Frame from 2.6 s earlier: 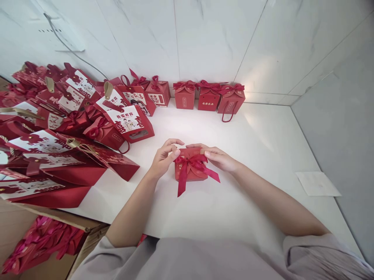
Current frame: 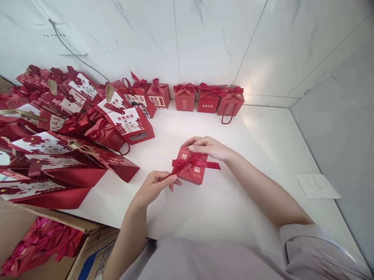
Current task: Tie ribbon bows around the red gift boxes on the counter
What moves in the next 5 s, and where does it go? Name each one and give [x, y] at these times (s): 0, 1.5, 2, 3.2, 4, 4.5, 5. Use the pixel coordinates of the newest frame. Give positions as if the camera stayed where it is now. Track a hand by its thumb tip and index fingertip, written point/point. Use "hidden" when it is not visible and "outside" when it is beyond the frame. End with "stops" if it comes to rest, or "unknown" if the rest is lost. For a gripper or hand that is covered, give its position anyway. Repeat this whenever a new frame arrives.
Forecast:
red gift box with ribbon bow and cord handles: [191, 165] [188, 163] [188, 163] [191, 163] [190, 164] [198, 137] [195, 135]
left hand: [177, 177]/[174, 191] [184, 154]/[185, 159] [187, 157]/[186, 157] [192, 160]/[188, 163] [182, 183]/[184, 148] [188, 142]/[189, 132] unknown
right hand: [190, 148]/[194, 157] [209, 166]/[205, 159] [210, 175]/[217, 185] [192, 153]/[201, 154] [207, 147]/[197, 143] [211, 138]/[201, 128] [204, 141]/[207, 126]

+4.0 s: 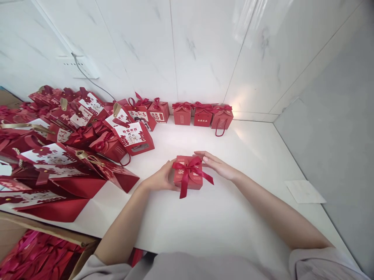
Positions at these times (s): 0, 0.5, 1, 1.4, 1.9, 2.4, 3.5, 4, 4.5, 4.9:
red gift box with ribbon bow and cord handles: [188, 172] [195, 147] [193, 146] [192, 141] [175, 142] [173, 136] [169, 139] [181, 138] [192, 148] [195, 163]
left hand: [182, 190]/[183, 158] [187, 152]/[187, 143] unknown
right hand: [203, 156]/[194, 152] [206, 148]/[198, 139] [201, 151]/[203, 138] [196, 156]/[206, 139] [203, 150]/[205, 142] [205, 148]/[203, 144] [203, 149]/[200, 145] [212, 147]/[207, 138] [213, 146]/[211, 137] [217, 144]/[206, 140]

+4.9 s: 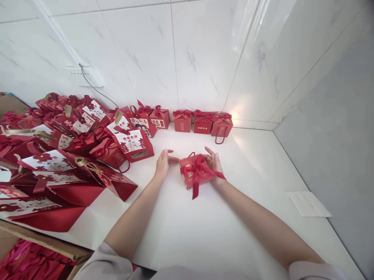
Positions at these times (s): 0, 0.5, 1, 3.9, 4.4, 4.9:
red gift box with ribbon bow and cord handles: [195, 171] [204, 194] [181, 197] hidden hidden hidden
left hand: [166, 149]/[173, 152] [214, 205]/[199, 166] [169, 190]/[175, 164] unknown
right hand: [218, 153]/[207, 148] [217, 153]/[209, 153] [214, 154]/[208, 154] [201, 162]/[201, 160] [211, 140]/[215, 134] [211, 125]/[231, 115]

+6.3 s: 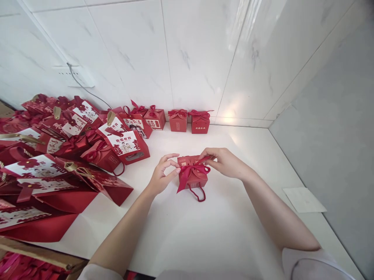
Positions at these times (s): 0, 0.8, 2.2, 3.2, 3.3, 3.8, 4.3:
left hand: [179, 169]/[179, 170] [180, 169]/[180, 170] [182, 175]/[178, 180] [182, 173]/[177, 179] [182, 174]/[178, 179] [183, 175]/[177, 179] [181, 170]/[177, 176]
right hand: [207, 160]/[200, 162] [195, 169]/[182, 164] [204, 169]/[207, 174] [200, 167]/[191, 164] [200, 171]/[187, 164] [201, 166]/[190, 153] [201, 157]/[196, 157]

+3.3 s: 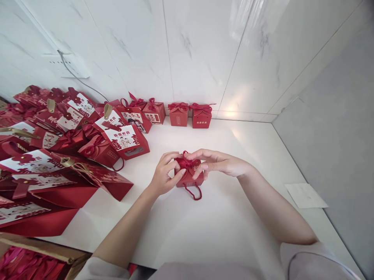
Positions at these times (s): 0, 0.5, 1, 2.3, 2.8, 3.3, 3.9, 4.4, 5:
red gift box with ribbon bow and cord handles: [190, 170] [190, 170] [190, 169] [185, 172] [186, 173] [186, 172] [185, 172] [185, 187] [188, 167]
left hand: [183, 170]/[178, 175] [184, 171]/[178, 175] [181, 166]/[178, 172] [174, 164]/[170, 170] [176, 168]/[170, 174] [185, 169]/[185, 167] [181, 172]/[182, 162] [175, 166]/[174, 158] [170, 160]/[174, 155]
right hand: [202, 167]/[188, 160] [202, 163]/[191, 148] [202, 153]/[197, 153] [203, 172]/[211, 177] [198, 163]/[206, 170] [198, 165]/[208, 172] [202, 151]/[197, 152] [201, 157]/[200, 161] [200, 172]/[206, 174]

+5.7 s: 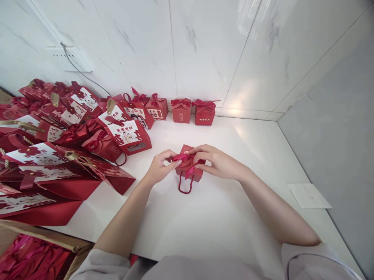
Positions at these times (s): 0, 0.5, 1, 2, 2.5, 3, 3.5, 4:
red gift box with ribbon bow and cord handles: [191, 163] [191, 170] [191, 170] [192, 171] [190, 171] stops
left hand: [181, 161]/[180, 161] [179, 165]/[173, 166] [179, 161]/[180, 152] [189, 166]/[190, 166] [188, 166]/[190, 164] [187, 163]/[190, 161] [175, 159]/[176, 154] [174, 159]/[177, 156]
right hand: [198, 167]/[194, 165] [201, 151]/[201, 154] [205, 151]/[200, 155] [203, 160]/[198, 157] [199, 167]/[194, 169] [207, 190]/[205, 195] [204, 161]/[202, 164] [206, 160]/[198, 164]

